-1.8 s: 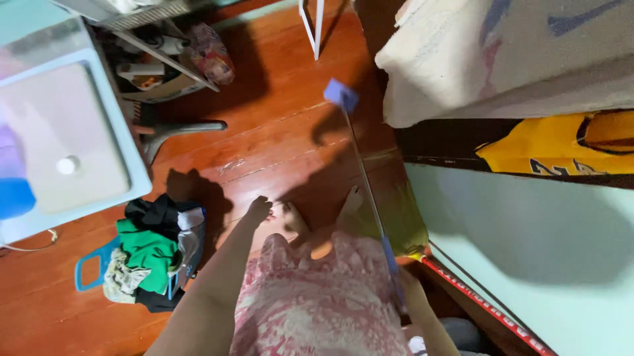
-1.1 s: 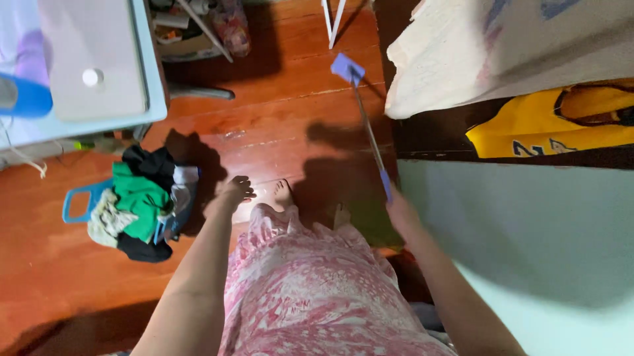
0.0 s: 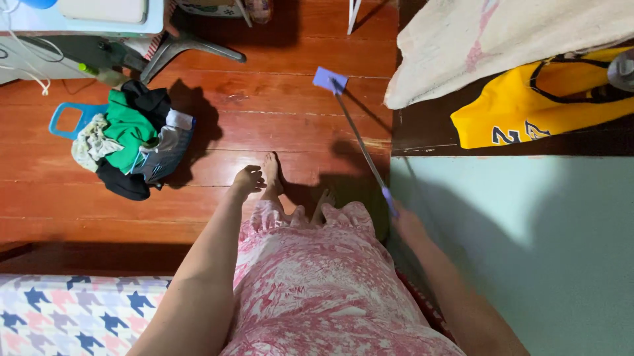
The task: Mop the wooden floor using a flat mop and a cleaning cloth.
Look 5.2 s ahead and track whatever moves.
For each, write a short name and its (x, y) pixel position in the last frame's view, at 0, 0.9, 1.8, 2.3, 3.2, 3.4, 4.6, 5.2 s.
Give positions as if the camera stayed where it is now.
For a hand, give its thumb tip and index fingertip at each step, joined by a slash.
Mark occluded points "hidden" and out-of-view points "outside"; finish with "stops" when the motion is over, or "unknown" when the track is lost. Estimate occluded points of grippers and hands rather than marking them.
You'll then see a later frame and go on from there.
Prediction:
purple flat mop with metal pole: (362, 145) (325, 78) (296, 91) (321, 145) (293, 140) (241, 112) (256, 158) (287, 171)
left hand: (261, 172)/(261, 167) (225, 158)/(226, 153) (212, 114)/(214, 111) (220, 139)/(221, 137) (233, 186)/(232, 182) (215, 187)/(215, 183) (198, 208)/(201, 208) (219, 237)/(221, 234)
right hand: (394, 218)/(392, 199) (347, 142)/(349, 121) (330, 166)/(329, 145) (373, 216)/(367, 196) (349, 193)/(339, 173) (294, 156)/(283, 140) (318, 206)/(308, 187) (350, 219)/(343, 200)

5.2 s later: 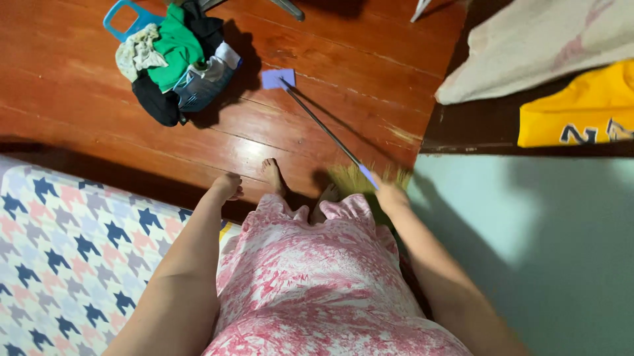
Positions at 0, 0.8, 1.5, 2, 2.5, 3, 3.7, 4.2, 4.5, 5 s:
purple flat mop with metal pole: (327, 131) (348, 132) (342, 134) (390, 174) (395, 124) (418, 155) (413, 183) (437, 113) (447, 67) (468, 5)
left hand: (242, 178)/(244, 176) (242, 136)/(244, 143) (263, 128)/(268, 126) (265, 125)/(266, 121) (287, 125)/(288, 121) (297, 125)/(298, 120) (297, 124)/(297, 119) (297, 103)/(296, 100) (297, 62)/(300, 61) (298, 42)/(302, 40)
right hand: (378, 193)/(375, 174) (370, 204)/(375, 190) (353, 210)/(356, 216) (415, 260)/(419, 268) (415, 207)/(415, 212) (416, 237)/(417, 245) (407, 260)/(406, 270) (418, 179)/(417, 185) (423, 127)/(421, 133) (444, 66)/(452, 56)

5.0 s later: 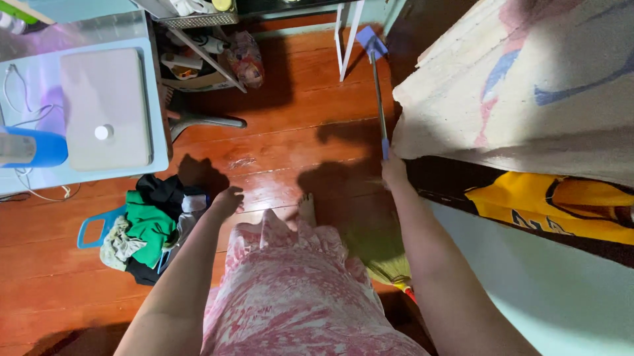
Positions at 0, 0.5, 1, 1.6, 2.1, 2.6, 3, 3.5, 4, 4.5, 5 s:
purple flat mop with metal pole: (379, 101) (394, 223) (410, 201) (383, 247) (312, 243) (384, 252) (340, 293) (263, 295) (257, 251) (355, 236) (407, 245)
left hand: (248, 196)/(251, 189) (262, 208)/(265, 201) (271, 253)/(273, 245) (276, 254)/(273, 247) (251, 281)/(251, 280) (277, 259)/(276, 250) (245, 272)/(246, 264) (186, 323)/(190, 322) (171, 345)/(176, 335) (217, 313)/(219, 305) (229, 325)/(230, 318)
right hand: (384, 159)/(388, 144) (409, 299)/(413, 282) (422, 264)/(421, 250) (403, 321)/(403, 298) (360, 290)/(353, 274) (428, 326)/(424, 306) outside/(362, 335) (284, 344)/(281, 323) (267, 268)/(274, 272) (374, 258)/(380, 262) (419, 266)/(419, 262)

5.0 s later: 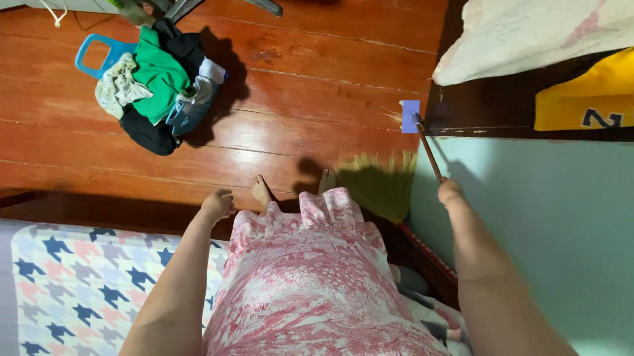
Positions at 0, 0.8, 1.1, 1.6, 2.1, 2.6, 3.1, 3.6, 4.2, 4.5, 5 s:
purple flat mop with metal pole: (433, 161) (283, 172) (267, 168) (379, 175) (291, 148) (350, 151) (282, 138) (361, 113) (215, 52) (136, 0) outside
left hand: (232, 194)/(233, 190) (172, 197)/(175, 192) (163, 208)/(166, 206) (209, 196)/(211, 191) (222, 227)/(222, 223) (238, 207)/(239, 204) (234, 202)/(235, 198) (233, 178)/(232, 172) (185, 107)/(182, 100) (171, 103)/(165, 95) (186, 110)/(184, 104)
right hand: (441, 182)/(439, 181) (287, 180)/(293, 188) (282, 185)/(285, 182) (411, 189)/(390, 175) (306, 154)/(307, 151) (431, 166)/(438, 162) (351, 149)/(358, 148) (438, 126)/(449, 116) (237, 33)/(245, 33) (155, 2)/(162, 5) outside

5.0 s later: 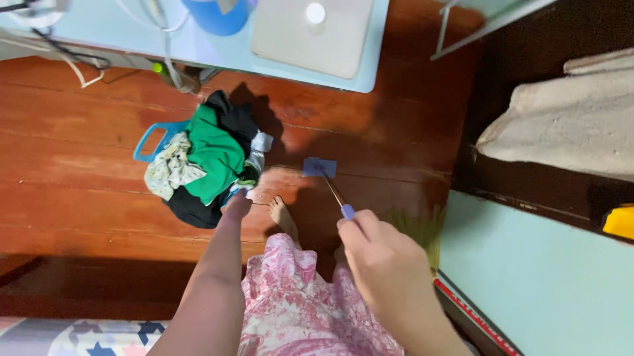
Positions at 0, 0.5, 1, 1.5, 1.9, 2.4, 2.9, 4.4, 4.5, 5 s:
purple flat mop with metal pole: (338, 197) (430, 199) (601, 215) outside outside outside outside (470, 153) (447, 160) (381, 171)
blue laundry basket full of clothes: (208, 160) (219, 155) (331, 137) (401, 52) (397, 41) (413, 70) (438, 17) stops
left hand: (251, 196)/(246, 188) (244, 159)/(237, 169) (343, 124)/(332, 136) (429, 55)/(411, 62) (417, 76)/(407, 77) (411, 125)/(411, 120) (422, 106)/(415, 94) (445, 161)/(453, 143) (421, 163)/(426, 156) (367, 172)/(370, 166)
right hand: (347, 246)/(344, 233) (465, 233)/(475, 221) outside outside outside outside outside (572, 196)/(578, 186) (551, 206)/(554, 197) (486, 224)/(481, 220)

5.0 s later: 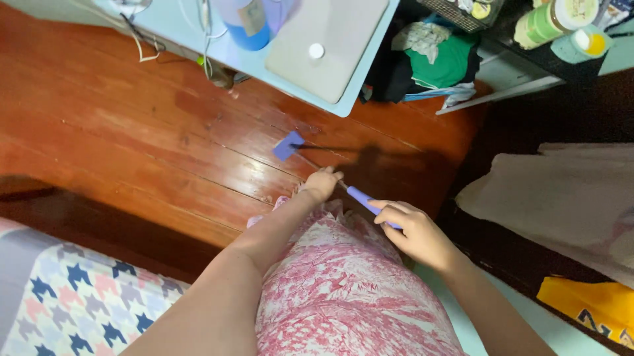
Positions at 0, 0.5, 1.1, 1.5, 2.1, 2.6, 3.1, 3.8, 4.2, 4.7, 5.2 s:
purple flat mop with metal pole: (335, 178) (339, 208) (339, 212) (320, 212) (174, 149) (272, 195) (150, 162) (315, 202) (208, 199) (286, 218) (133, 218)
left hand: (334, 182)/(339, 179) (341, 205)/(341, 201) (351, 210)/(345, 201) (307, 205)/(303, 197) (172, 233)/(167, 227) (185, 216)/(183, 212) (158, 238)/(156, 235) (227, 267)/(227, 264) (199, 284)/(196, 282) (169, 288)/(170, 285) (179, 295)/(179, 293)
right hand: (383, 226)/(380, 222) (394, 247)/(387, 229) (396, 243)/(388, 233) (386, 246)/(369, 234) (228, 170)/(229, 169) (354, 231)/(339, 217) (221, 173)/(216, 171) (412, 218)/(396, 205) (284, 204)/(272, 195) (375, 238)/(358, 221) (203, 215)/(199, 211)

